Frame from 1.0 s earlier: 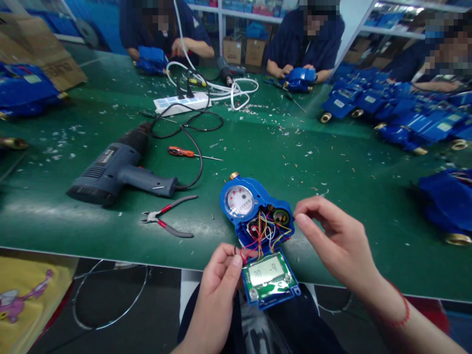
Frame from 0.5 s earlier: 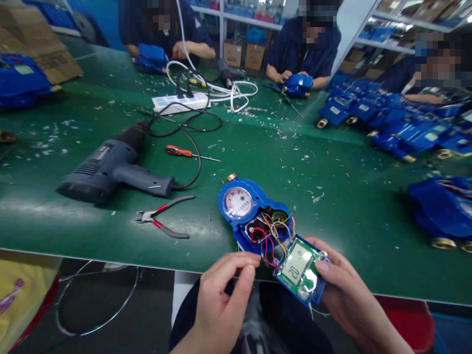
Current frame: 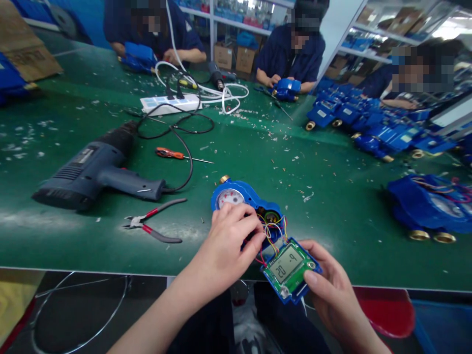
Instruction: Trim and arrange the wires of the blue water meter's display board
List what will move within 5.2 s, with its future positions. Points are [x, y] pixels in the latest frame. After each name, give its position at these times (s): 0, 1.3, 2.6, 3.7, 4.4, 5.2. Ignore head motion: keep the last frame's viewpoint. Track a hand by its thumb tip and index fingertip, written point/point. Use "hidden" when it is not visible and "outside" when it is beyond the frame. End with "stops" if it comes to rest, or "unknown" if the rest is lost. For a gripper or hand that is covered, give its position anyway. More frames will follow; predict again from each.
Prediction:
wired LCD display board in blue case: [291, 270] [260, 277] [284, 275] [230, 268] [252, 275] [242, 274]
left hand: [263, 232]/[263, 238] [256, 224]/[256, 228] [277, 201]/[269, 207] [243, 274]/[249, 259] [252, 304]/[222, 246] [245, 286]/[244, 256]
right hand: [302, 269]/[292, 254] [268, 289]/[270, 279] [294, 274]/[280, 263] [256, 272]/[254, 265] [285, 257]/[274, 260] [271, 268]/[269, 278]

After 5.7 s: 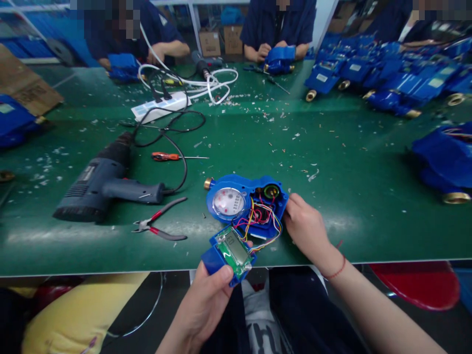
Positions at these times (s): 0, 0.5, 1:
wired LCD display board in blue case: [230, 256] [237, 253] [244, 257]
left hand: [233, 264]/[233, 236] [234, 257]/[238, 233] [240, 254]/[241, 234]
right hand: [284, 205]/[274, 208] [274, 244]/[265, 244] [283, 236]/[273, 265]

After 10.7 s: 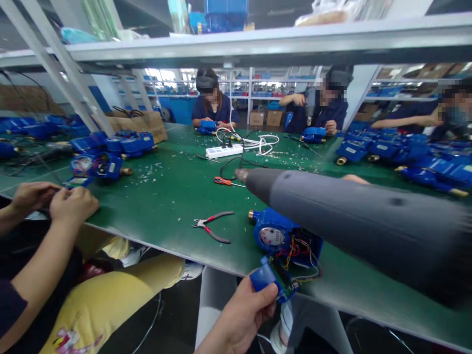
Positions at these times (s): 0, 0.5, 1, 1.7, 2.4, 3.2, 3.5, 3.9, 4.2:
wired LCD display board in blue case: [273, 279] [273, 278] [282, 278] [289, 281] [286, 283] [297, 294] [301, 297] stops
left hand: [279, 286]/[271, 278] [282, 284]/[264, 269] [285, 280]/[274, 275] [293, 287]/[283, 280] [280, 293]/[261, 271] [306, 272]/[305, 281] [309, 275]/[307, 282] stops

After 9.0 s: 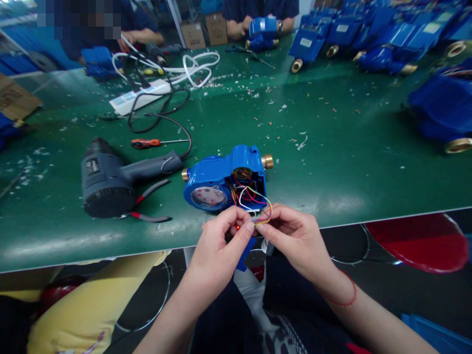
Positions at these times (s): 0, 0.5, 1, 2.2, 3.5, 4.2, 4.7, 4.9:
right hand: [256, 226]/[256, 227] [256, 226]/[256, 228] [261, 226]/[257, 228] [255, 220]/[255, 224] [258, 225]/[260, 229] [273, 220]/[275, 206] [253, 221]/[254, 229] [257, 220]/[257, 226]

